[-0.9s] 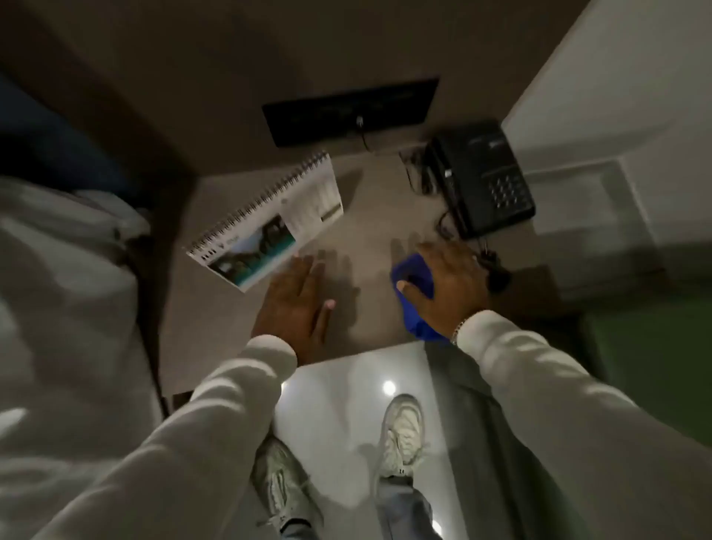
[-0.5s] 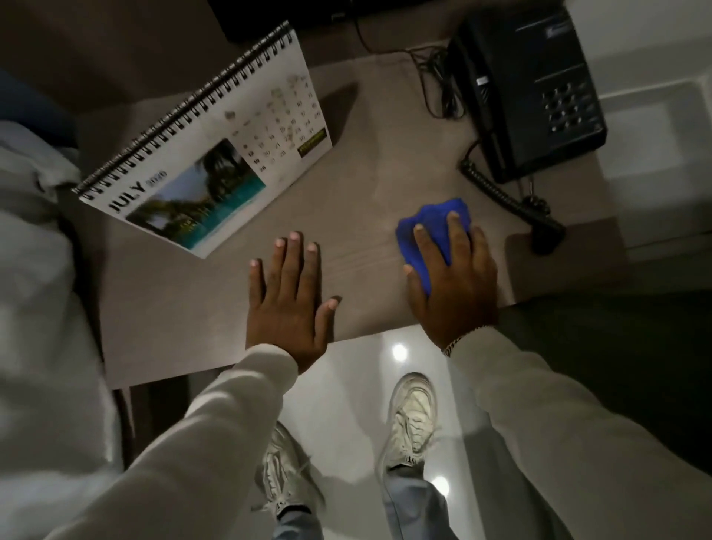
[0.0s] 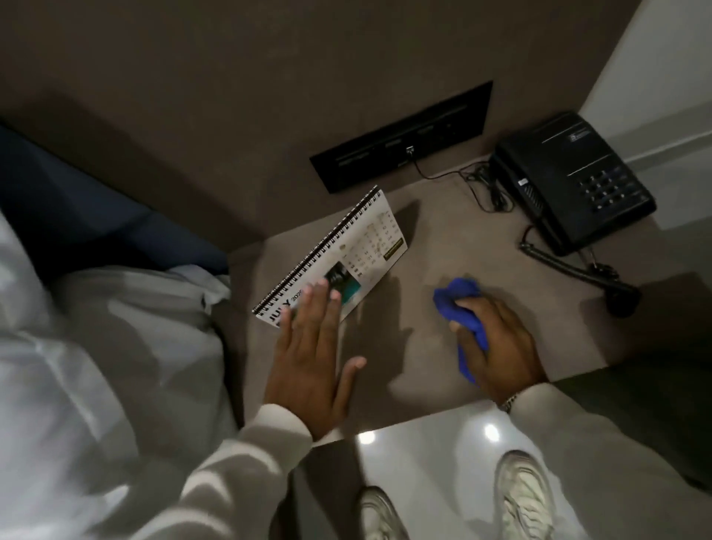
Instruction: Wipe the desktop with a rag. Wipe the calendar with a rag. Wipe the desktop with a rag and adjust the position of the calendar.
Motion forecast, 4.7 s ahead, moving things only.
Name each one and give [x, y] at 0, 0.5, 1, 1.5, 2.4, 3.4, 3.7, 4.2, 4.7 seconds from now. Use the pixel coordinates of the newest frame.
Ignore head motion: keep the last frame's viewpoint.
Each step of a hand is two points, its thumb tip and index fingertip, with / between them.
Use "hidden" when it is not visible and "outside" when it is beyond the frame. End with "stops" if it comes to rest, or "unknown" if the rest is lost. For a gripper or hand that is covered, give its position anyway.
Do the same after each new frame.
blue rag: [463, 323] [371, 261] [332, 297] [356, 272] [352, 285] [325, 309] [366, 281] [378, 352] [486, 309]
spiral-bound desk calendar: [339, 262] [333, 271] [348, 266] [340, 272] [344, 269] [344, 273] [342, 277] [343, 274] [333, 270]
left hand: [360, 352]/[334, 293] [329, 302]/[328, 228] [328, 303]/[332, 232] [327, 305]/[333, 233] [329, 305]/[337, 234] [328, 310]/[335, 234] [329, 311]/[334, 235] [329, 301]/[333, 230] [334, 324]/[308, 268]
right hand: [458, 323]/[456, 301] [381, 243]/[396, 216] [316, 304]/[334, 275] [344, 267]/[357, 244] [331, 285]/[349, 262] [304, 299]/[329, 278] [356, 273]/[378, 254] [383, 330]/[381, 303] [462, 338]/[484, 291]

